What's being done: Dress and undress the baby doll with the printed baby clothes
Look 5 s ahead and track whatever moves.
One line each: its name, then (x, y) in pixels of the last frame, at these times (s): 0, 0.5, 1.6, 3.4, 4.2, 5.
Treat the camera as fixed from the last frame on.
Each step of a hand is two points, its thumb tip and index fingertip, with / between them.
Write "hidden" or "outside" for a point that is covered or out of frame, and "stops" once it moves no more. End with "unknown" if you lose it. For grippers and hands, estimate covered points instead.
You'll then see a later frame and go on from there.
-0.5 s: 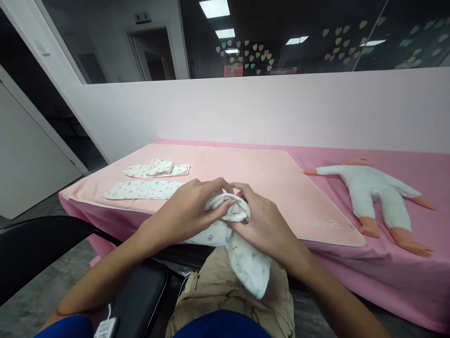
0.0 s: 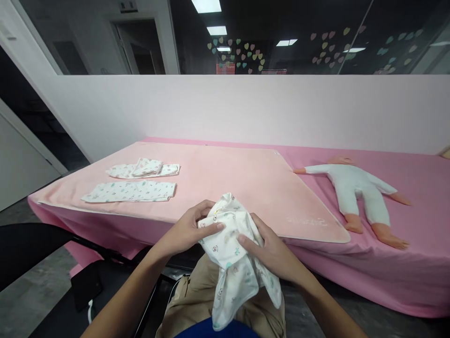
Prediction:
white baby shirt with teal print: (236, 255) (247, 186) (244, 186) (240, 186) (241, 186) (242, 178)
left hand: (227, 224)/(226, 212) (242, 162)/(240, 151) (244, 163)/(239, 168) unknown
right hand: (236, 232)/(234, 216) (248, 164)/(250, 160) (256, 177)/(257, 176) (275, 174)/(277, 171) (255, 167)/(258, 166) (239, 186)/(245, 189)

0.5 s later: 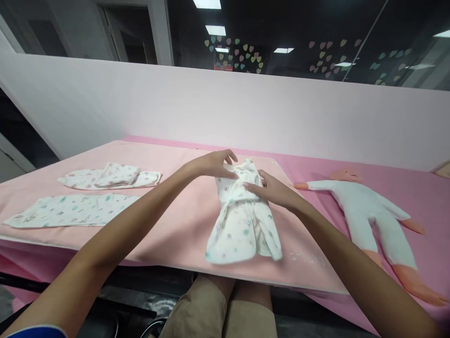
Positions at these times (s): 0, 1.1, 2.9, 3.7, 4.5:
white baby shirt with teal print: (243, 214) (237, 207) (232, 202) (234, 202) (236, 195)
left hand: (237, 180)/(235, 163) (239, 176)/(233, 181) unknown
right hand: (245, 184)/(247, 176) (253, 194)/(253, 192) (274, 189)/(276, 185) (251, 179)/(255, 178) (231, 205)/(239, 210)

